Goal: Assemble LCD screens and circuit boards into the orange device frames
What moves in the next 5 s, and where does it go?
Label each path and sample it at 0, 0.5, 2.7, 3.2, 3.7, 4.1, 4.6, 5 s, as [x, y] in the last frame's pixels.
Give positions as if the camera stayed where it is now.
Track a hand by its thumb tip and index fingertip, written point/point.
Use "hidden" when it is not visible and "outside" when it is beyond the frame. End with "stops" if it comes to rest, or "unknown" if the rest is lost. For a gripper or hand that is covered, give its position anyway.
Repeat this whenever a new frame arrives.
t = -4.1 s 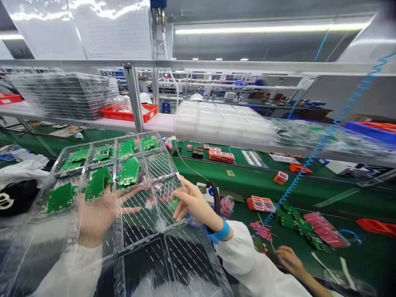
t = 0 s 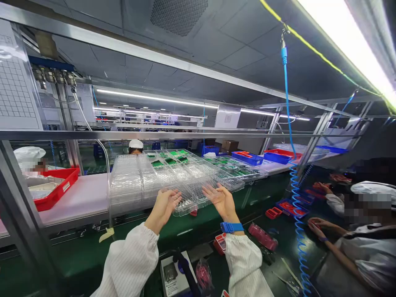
left hand: [174, 190]/[166, 185] [201, 196]/[193, 191] unknown
right hand: [216, 189]/[220, 182] [227, 193]/[224, 190] unknown

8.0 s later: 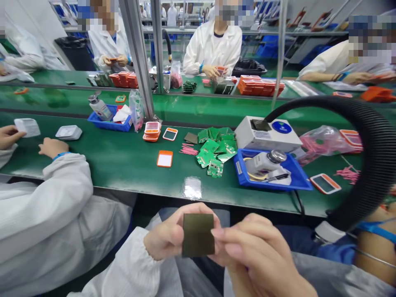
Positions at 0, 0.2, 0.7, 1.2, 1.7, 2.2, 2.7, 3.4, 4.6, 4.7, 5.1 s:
dark LCD glass panel: [199, 234] [198, 242] [175, 223] [181, 197] [187, 191] [189, 186] [189, 188] [185, 189] [190, 183] [189, 183] [174, 172]
clear protective film: hidden hidden hidden hidden hidden hidden hidden [194, 192] hidden hidden [213, 187]
left hand: [181, 230]/[218, 226] [181, 242]/[215, 226] [169, 232]/[191, 218] [179, 203]/[191, 202] [186, 193]/[195, 198] [188, 186]/[197, 194] [192, 189]/[196, 198] [176, 183]/[199, 191] [177, 178]/[200, 183] [176, 177]/[199, 182] [166, 168]/[183, 169]
right hand: [229, 255]/[221, 258] [223, 232]/[211, 240] [183, 204]/[184, 218] [192, 188]/[188, 193] [198, 185]/[194, 188] [199, 183]/[196, 185] [199, 187]/[196, 185] [211, 183]/[223, 196] [225, 172]/[236, 176] [230, 171]/[243, 175] [217, 176]/[227, 183]

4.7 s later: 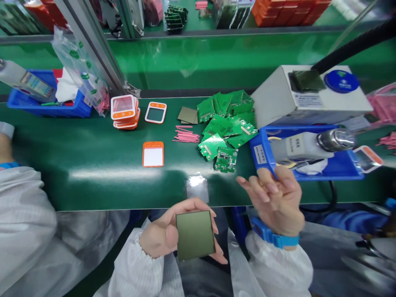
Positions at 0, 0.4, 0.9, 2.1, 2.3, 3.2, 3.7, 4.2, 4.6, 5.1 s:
dark LCD glass panel: [196, 235] [165, 208] [162, 200] [178, 190] [179, 190] [153, 197] [180, 220] [171, 213] [168, 215] [159, 216]
clear protective film: hidden [227, 204] [197, 192] stops
left hand: [171, 233]/[211, 214] [148, 209]/[181, 189] [145, 196]/[175, 184] [171, 188]/[182, 176] [172, 188]/[182, 176] [130, 196]/[161, 178] [150, 214]/[191, 193] [146, 209]/[177, 193] [143, 212]/[174, 196] [135, 212]/[167, 196]
right hand: [267, 193]/[285, 192] [232, 185]/[248, 194] [209, 183]/[216, 192] [208, 216]/[204, 211] [208, 210]/[205, 207] [169, 209]/[160, 197] [206, 247]/[204, 256] [185, 243]/[185, 242] [192, 239]/[188, 245] [204, 222]/[207, 233]

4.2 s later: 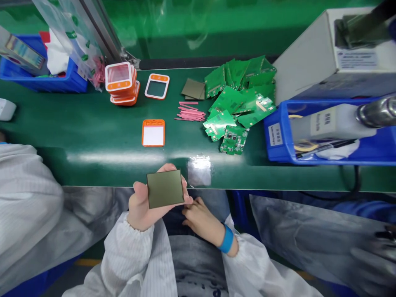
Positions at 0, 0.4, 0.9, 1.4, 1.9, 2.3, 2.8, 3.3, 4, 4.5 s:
dark LCD glass panel: [165, 189] [162, 191] [153, 192] [150, 189] [151, 191] [159, 192] [202, 224] [216, 233] [226, 164] [209, 171]
left hand: [137, 183]/[174, 170] [134, 186]/[170, 173] [126, 186]/[163, 173] [123, 184]/[159, 172] [123, 185]/[158, 173] [132, 184]/[167, 174] [172, 202]/[211, 202] [185, 218]/[230, 216] [127, 135]/[121, 132] [156, 121]/[144, 100]
right hand: [183, 220]/[184, 220] [190, 218]/[186, 222] [201, 201]/[204, 212] [192, 203]/[190, 208] [185, 186]/[185, 186] [200, 197]/[210, 199] [246, 234]/[211, 186] [261, 271]/[200, 207] [253, 152]/[214, 146] [213, 181]/[201, 146]

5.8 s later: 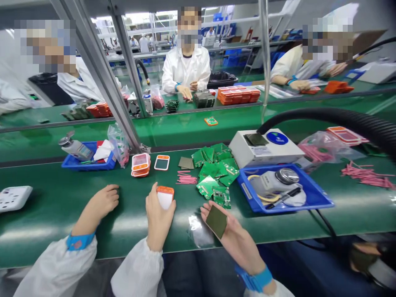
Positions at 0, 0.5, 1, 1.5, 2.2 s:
dark LCD glass panel: [217, 221] [222, 225] [211, 239] [203, 226] [197, 216]
green circuit board: [222, 196] [222, 196] [222, 196] [222, 196] [210, 230]
left hand: [173, 200]/[159, 182] [127, 188]/[120, 194] [208, 253]/[208, 221] [201, 236]/[202, 213] [192, 218]/[199, 208]
right hand: [227, 215]/[212, 203] [232, 223]/[217, 206] [222, 225]/[202, 214] [225, 206]/[231, 191] [210, 245]/[225, 204]

